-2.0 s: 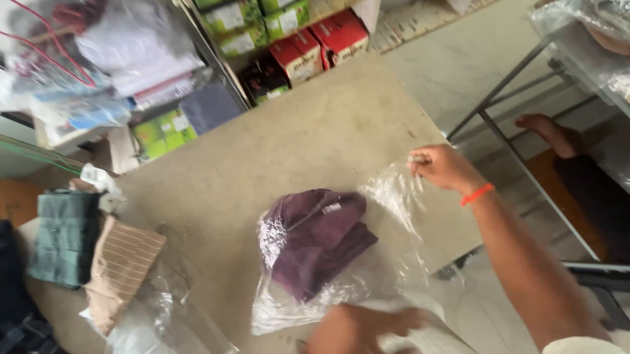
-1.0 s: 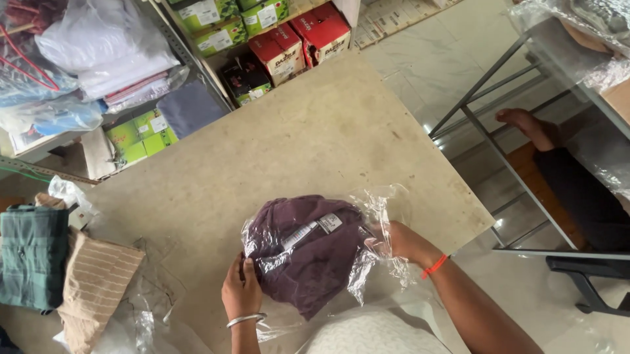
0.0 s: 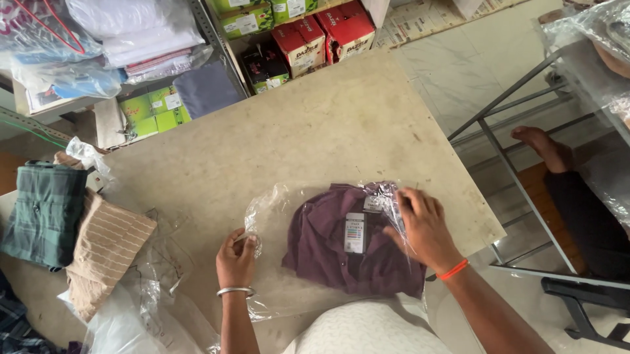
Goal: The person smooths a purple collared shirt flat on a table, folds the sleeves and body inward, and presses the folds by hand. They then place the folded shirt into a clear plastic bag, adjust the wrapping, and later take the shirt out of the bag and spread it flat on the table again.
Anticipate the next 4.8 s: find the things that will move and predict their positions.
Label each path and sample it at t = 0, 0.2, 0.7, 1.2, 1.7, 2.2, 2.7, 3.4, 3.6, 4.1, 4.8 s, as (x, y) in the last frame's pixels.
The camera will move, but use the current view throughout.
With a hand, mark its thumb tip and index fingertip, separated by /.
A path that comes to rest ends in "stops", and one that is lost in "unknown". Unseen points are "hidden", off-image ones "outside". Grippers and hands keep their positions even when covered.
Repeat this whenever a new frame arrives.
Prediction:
folded maroon-purple collared shirt: (352, 241) (352, 241) (348, 236) (315, 236) (322, 243) (322, 241) (326, 233) (341, 227) (349, 231) (330, 261) (340, 231)
clear plastic bag: (330, 248) (326, 248) (320, 247) (295, 241) (290, 248) (284, 251) (289, 239) (316, 227) (327, 228) (326, 243) (345, 223)
left hand: (250, 237)/(244, 231) (251, 237)/(245, 232) (247, 237)/(243, 232) (247, 244)/(244, 241) (231, 224)/(203, 210) (336, 189)/(330, 176) (338, 172)/(336, 168) (305, 161)/(310, 153) (284, 159)/(284, 151) (247, 190)/(236, 187) (330, 227)/(304, 194)
right hand: (387, 230)/(398, 193) (372, 251)/(385, 208) (340, 259)/(340, 215) (303, 261)/(297, 220) (332, 270)/(318, 226) (365, 220)/(376, 194) (362, 212)/(366, 187) (374, 245)/(411, 180) (379, 251)/(429, 180) (402, 238)/(436, 177) (378, 228)/(398, 192)

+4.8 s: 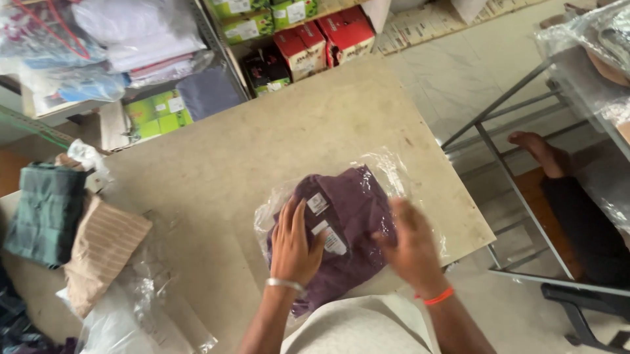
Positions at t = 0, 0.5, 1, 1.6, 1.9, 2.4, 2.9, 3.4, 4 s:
left hand: (325, 232)/(300, 199) (320, 248)/(290, 222) (315, 242)/(291, 213) (309, 228)/(295, 205) (306, 230)/(292, 206) stops
right hand: (372, 234)/(392, 199) (339, 231)/(343, 202) (339, 224)/(344, 194) (343, 238)/(350, 205) (341, 240)/(346, 208) (342, 241)/(348, 209) (341, 243)/(346, 210) (340, 244)/(345, 211) (340, 217)/(342, 196)

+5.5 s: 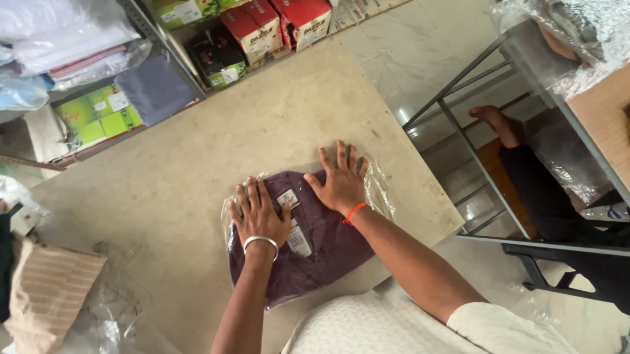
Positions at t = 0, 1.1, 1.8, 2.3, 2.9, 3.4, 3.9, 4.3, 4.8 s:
left hand: (289, 203)/(256, 179) (226, 276)/(228, 264) (240, 275)/(237, 267) (237, 267)/(236, 271) stops
right hand: (307, 177)/(323, 147) (354, 146)/(360, 121) (368, 209)/(397, 176) (367, 207)/(389, 178) (372, 206)/(384, 186) (370, 206)/(380, 187) stops

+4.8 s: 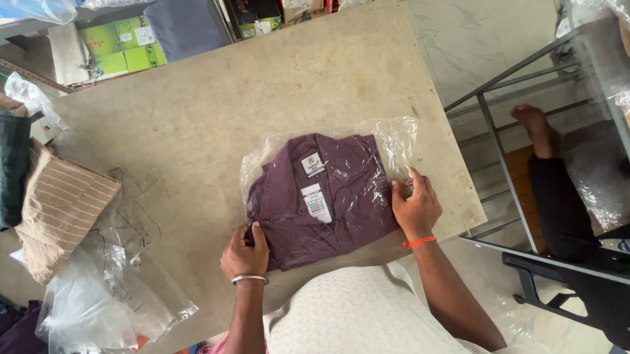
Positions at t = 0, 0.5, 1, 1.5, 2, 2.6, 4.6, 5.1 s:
folded maroon-purple collared shirt: (319, 202) (322, 201) (326, 206) (369, 204) (440, 220) (440, 243) (407, 266) (407, 266)
clear plastic bag: (327, 195) (329, 194) (329, 199) (373, 200) (442, 213) (446, 233) (408, 265) (408, 265)
left hand: (256, 224)/(249, 228) (257, 223)/(250, 225) (271, 219)/(256, 238) (323, 216)/(315, 221) (396, 255)/(380, 246) (372, 251)/(374, 244) unknown
right hand: (396, 183)/(409, 169) (398, 181)/(411, 168) (405, 188)/(417, 171) (457, 257)/(476, 253) (430, 265)/(408, 251) (445, 273)/(427, 265) (352, 296)/(350, 293) (341, 295)/(328, 302)

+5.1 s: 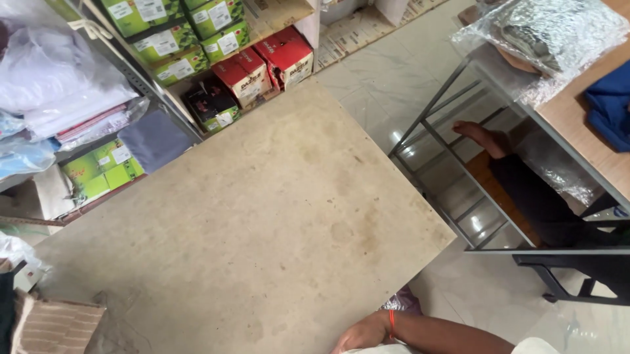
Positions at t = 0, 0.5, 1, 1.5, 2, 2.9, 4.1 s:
loose purple shirt with dark tag: hidden outside outside outside outside (286, 274) (312, 266)
right hand: (341, 351)/outside (348, 325)/(351, 320) (339, 302)/(360, 305) (340, 301)/(360, 307) (340, 302)/(360, 309) (340, 307)/(356, 315) (344, 291)/(340, 248)

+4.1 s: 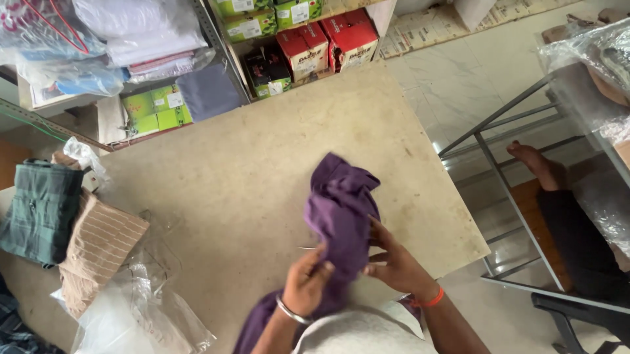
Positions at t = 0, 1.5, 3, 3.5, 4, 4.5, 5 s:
loose purple shirt with dark tag: (337, 236) (322, 197) (326, 227) (323, 234) (322, 234) (322, 232) (319, 236)
pile of empty plastic bags: (138, 315) (138, 315) (138, 315) (138, 315) (99, 353) (102, 345) (102, 345)
right hand: (363, 266)/(368, 226) (415, 171)/(476, 146) (371, 244)/(368, 217) (373, 245)/(369, 219) (372, 243)/(368, 217) (375, 242)/(368, 217) (393, 233)/(386, 225)

